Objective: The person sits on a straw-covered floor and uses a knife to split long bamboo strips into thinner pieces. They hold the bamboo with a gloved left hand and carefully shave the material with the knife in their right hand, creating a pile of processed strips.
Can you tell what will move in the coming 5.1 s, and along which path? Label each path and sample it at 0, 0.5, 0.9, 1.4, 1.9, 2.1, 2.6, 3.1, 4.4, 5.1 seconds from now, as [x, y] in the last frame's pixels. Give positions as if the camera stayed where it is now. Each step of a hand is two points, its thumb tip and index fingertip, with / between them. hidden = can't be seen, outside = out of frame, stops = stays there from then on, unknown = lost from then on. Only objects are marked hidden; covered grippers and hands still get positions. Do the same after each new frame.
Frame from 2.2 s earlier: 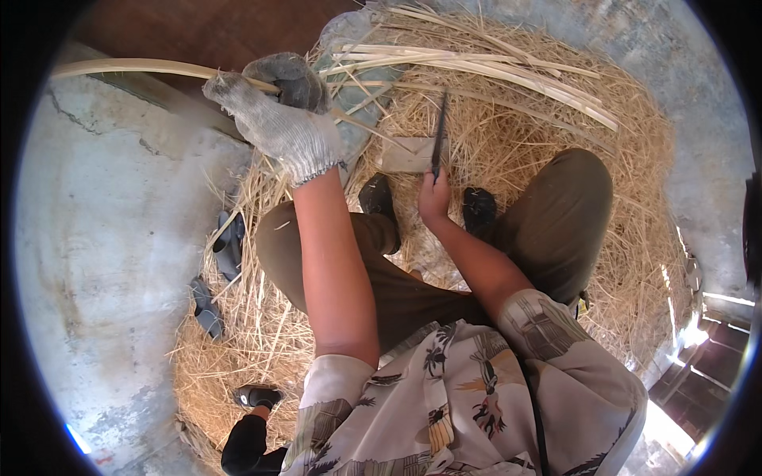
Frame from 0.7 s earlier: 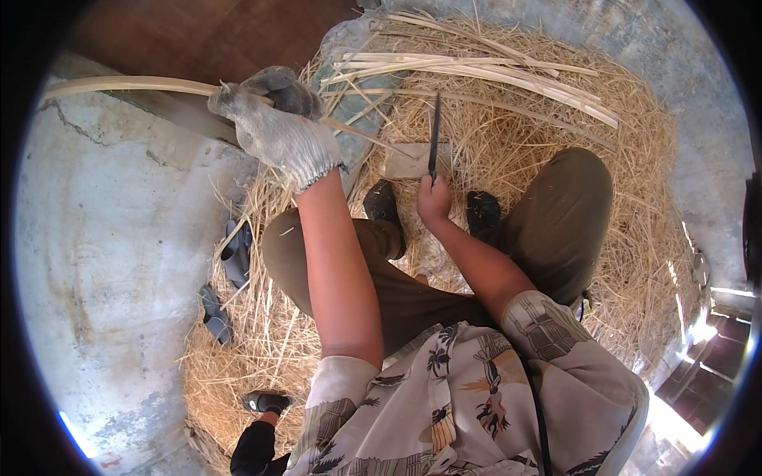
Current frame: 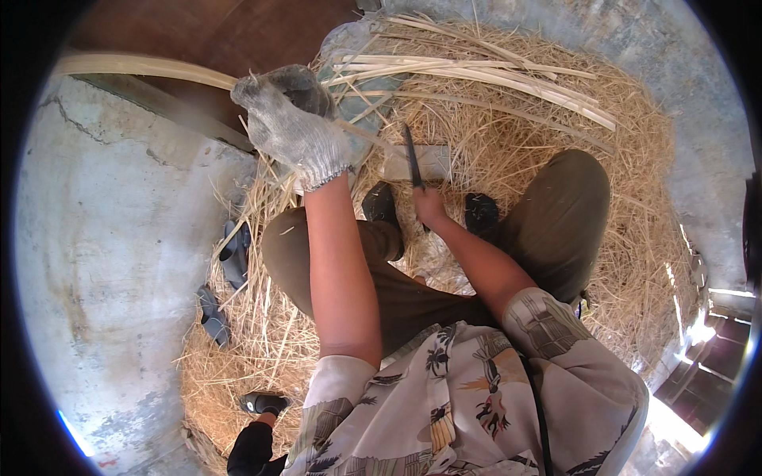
long bamboo strip: [226, 82] [229, 82] [233, 84] [229, 87] [227, 88] [233, 81] [231, 79] [228, 82] [253, 110] [259, 103]
large black knife: [416, 170] [421, 159] [441, 136] [435, 128] [420, 133] [434, 146] [431, 148] [422, 182] [417, 176] [436, 166]
left hand: [224, 94]/[282, 82] [231, 94]/[280, 80] [238, 90]/[279, 84] [238, 90]/[293, 85] [238, 91]/[284, 81] [245, 86]/[294, 78] [242, 85]/[291, 76] [232, 85]/[294, 76] [192, 121]/[278, 121] [192, 117]/[274, 121]
right hand: [421, 183]/[420, 196] [418, 179]/[418, 188] [423, 157]/[424, 163] [419, 154]/[420, 160] [415, 158]/[420, 162] [418, 162]/[421, 164] [422, 171]/[426, 175] [419, 202]/[426, 205] [418, 195]/[425, 199] [421, 190]/[429, 187]

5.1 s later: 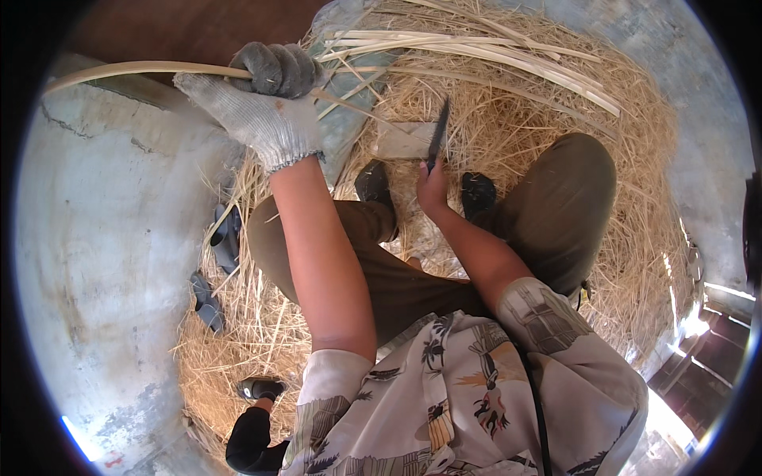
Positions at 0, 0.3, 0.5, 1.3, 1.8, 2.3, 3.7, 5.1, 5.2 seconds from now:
long bamboo strip: [242, 74] [239, 77] [240, 75] [250, 60] [236, 85] [235, 86] [220, 96] [222, 71] [221, 76]
large black knife: [436, 143] [412, 173] [422, 155] [419, 170] [408, 174] [406, 180] [447, 108] [419, 165] [417, 156]
left hand: [167, 94]/[258, 93] [167, 102]/[254, 97] [166, 99]/[258, 96] [173, 86]/[265, 87] [168, 112]/[254, 103] [166, 112]/[253, 102] [202, 110]/[232, 103] [188, 92]/[257, 69] [183, 102]/[249, 76]
right hand: [419, 166]/[427, 164] [406, 195]/[409, 199] [419, 173]/[422, 171] [413, 183]/[416, 186] [404, 185]/[410, 187] [399, 190]/[403, 194] [424, 130]/[423, 134] [412, 177]/[414, 187] [412, 169]/[415, 180]

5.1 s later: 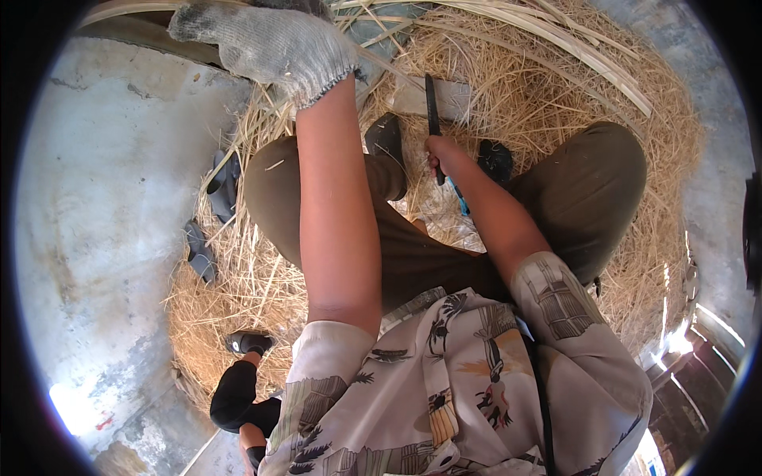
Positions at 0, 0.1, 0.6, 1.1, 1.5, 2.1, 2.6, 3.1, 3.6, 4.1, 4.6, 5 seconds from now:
long bamboo strip: [226, 2] [225, 8] [231, 15] [234, 13] [234, 5] [220, 12] [221, 13] [241, 84] [282, 59] [348, 22] outside [493, 9]
large black knife: [433, 125] [432, 116] [433, 120] [447, 136] [472, 92] [441, 104] [439, 109] [441, 132] [444, 149] stops
blue utility cutter: [460, 199] [460, 199] [460, 199] [460, 199] [460, 199] [460, 199] [460, 199] [448, 187] [441, 181] [445, 212] hidden hidden
left hand: [184, 26]/[269, 1] [177, 38]/[258, 9] [186, 46]/[247, 10] [188, 36]/[253, 9] [187, 36]/[247, 9] [193, 31]/[237, 23] [197, 33]/[232, 37] [126, 163]/[143, 120] [159, 125]/[171, 96] [203, 48]/[221, 53] [228, 27]/[271, 8] outside
right hand: [426, 137]/[427, 147] [427, 128]/[429, 140] [427, 136]/[427, 148] [438, 147]/[440, 158] [443, 108]/[443, 119] [434, 124]/[438, 133] [430, 123]/[437, 131] [454, 170]/[458, 166] [454, 190]/[456, 188] [437, 134]/[445, 136] [473, 3]/[468, 7] outside

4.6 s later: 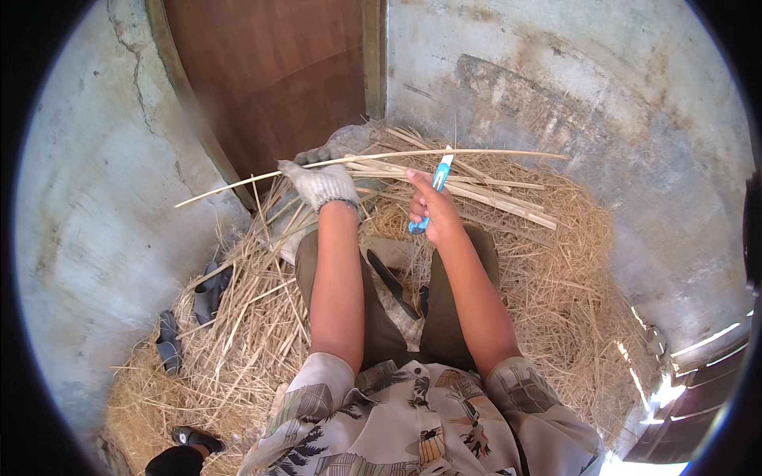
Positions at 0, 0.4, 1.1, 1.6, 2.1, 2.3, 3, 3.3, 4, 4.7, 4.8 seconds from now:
long bamboo strip: [375, 156] [421, 181] [446, 176] [424, 166] [454, 181] [468, 179] [460, 168] [457, 172] [432, 240] [451, 244] [452, 246]
blue utility cutter: [436, 187] [489, 186] [516, 198] [469, 154] [493, 215] [483, 217] [516, 185] [520, 172] [494, 211] [469, 239] [467, 242]
left hand: [276, 165]/[304, 165] [341, 156]/[354, 161] [371, 155]/[384, 162] [392, 141]/[408, 151] [422, 159]/[428, 179] [402, 161]/[414, 179] [436, 181]/[439, 165] [451, 179]/[442, 185] [427, 248]/[419, 254] [446, 255]/[437, 249] [449, 257]/[439, 251]
right hand: [409, 179]/[408, 181] [438, 168]/[433, 166] [486, 164]/[479, 177] [464, 163]/[469, 176] [479, 170]/[483, 181] [467, 165]/[472, 175] [489, 140]/[490, 156] [511, 153]/[491, 169] [497, 217]/[497, 232] [472, 256]/[487, 268] [471, 259]/[488, 270]

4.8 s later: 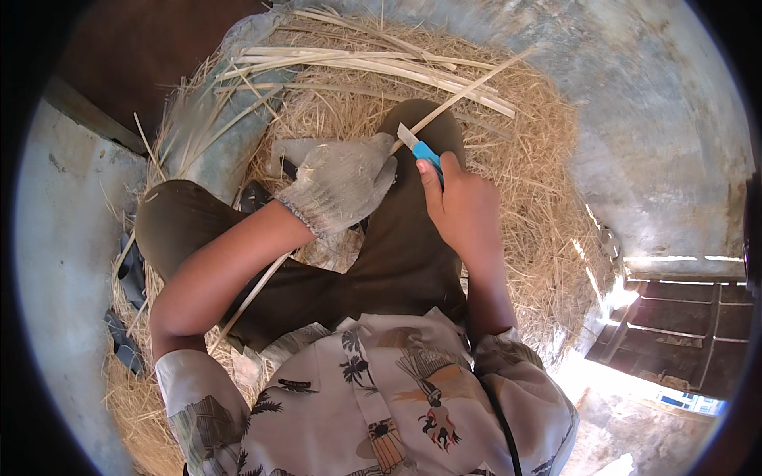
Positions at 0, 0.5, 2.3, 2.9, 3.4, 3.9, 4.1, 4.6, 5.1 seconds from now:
long bamboo strip: [393, 149] [396, 173] [345, 153] [273, 125] [333, 150] [289, 136] [307, 159] [301, 218] [297, 196]
blue utility cutter: [426, 156] [430, 174] [431, 27] [310, 49] [397, 12] [335, 35] [368, 16] [403, 16] [383, 11]
left hand: [389, 166]/[374, 157] [396, 184]/[389, 196] [338, 173]/[327, 170] [273, 139]/[274, 147] [335, 168]/[326, 156] [292, 151]/[286, 147] [316, 179]/[304, 166] [303, 297]/[283, 274] [303, 263]/[289, 234]
right hand: [422, 166]/[445, 178] [421, 181]/[449, 186] [426, 44]/[431, 50] [319, 55]/[324, 54] [397, 30]/[401, 31] [340, 47]/[344, 47] [374, 37]/[377, 39] [397, 31]/[401, 34] [369, 16]/[373, 29]

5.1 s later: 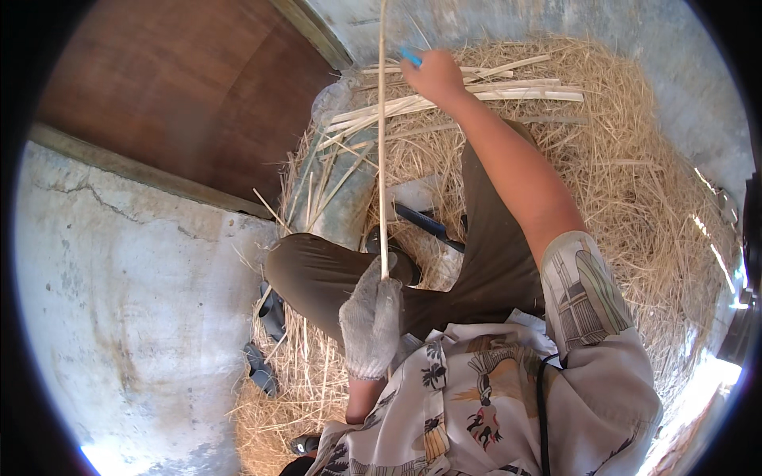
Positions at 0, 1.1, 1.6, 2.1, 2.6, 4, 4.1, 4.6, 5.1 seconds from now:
long bamboo strip: [383, 232] [377, 252] [377, 226] [385, 232] [423, 257] [365, 163] [362, 165] [349, 169] [372, 175]
blue utility cutter: [412, 57] [472, 30] [395, 75] [393, 74] [462, 34] [381, 117] [380, 130] [365, 150] [380, 86]
left hand: [392, 282]/[384, 262] [390, 304]/[385, 289] [387, 281]/[378, 260] [397, 289]/[382, 271] [422, 328]/[413, 307] [372, 173]/[383, 168] [370, 173]/[380, 170] [354, 175]/[364, 174] [377, 185]/[379, 184]
right hand: [402, 66]/[415, 74] [458, 42]/[464, 50] [387, 78]/[395, 80] [397, 78]/[404, 77] [457, 47]/[463, 55] [376, 120]/[373, 116] [378, 131]/[384, 130] [355, 139]/[383, 151] [377, 99]/[389, 101]

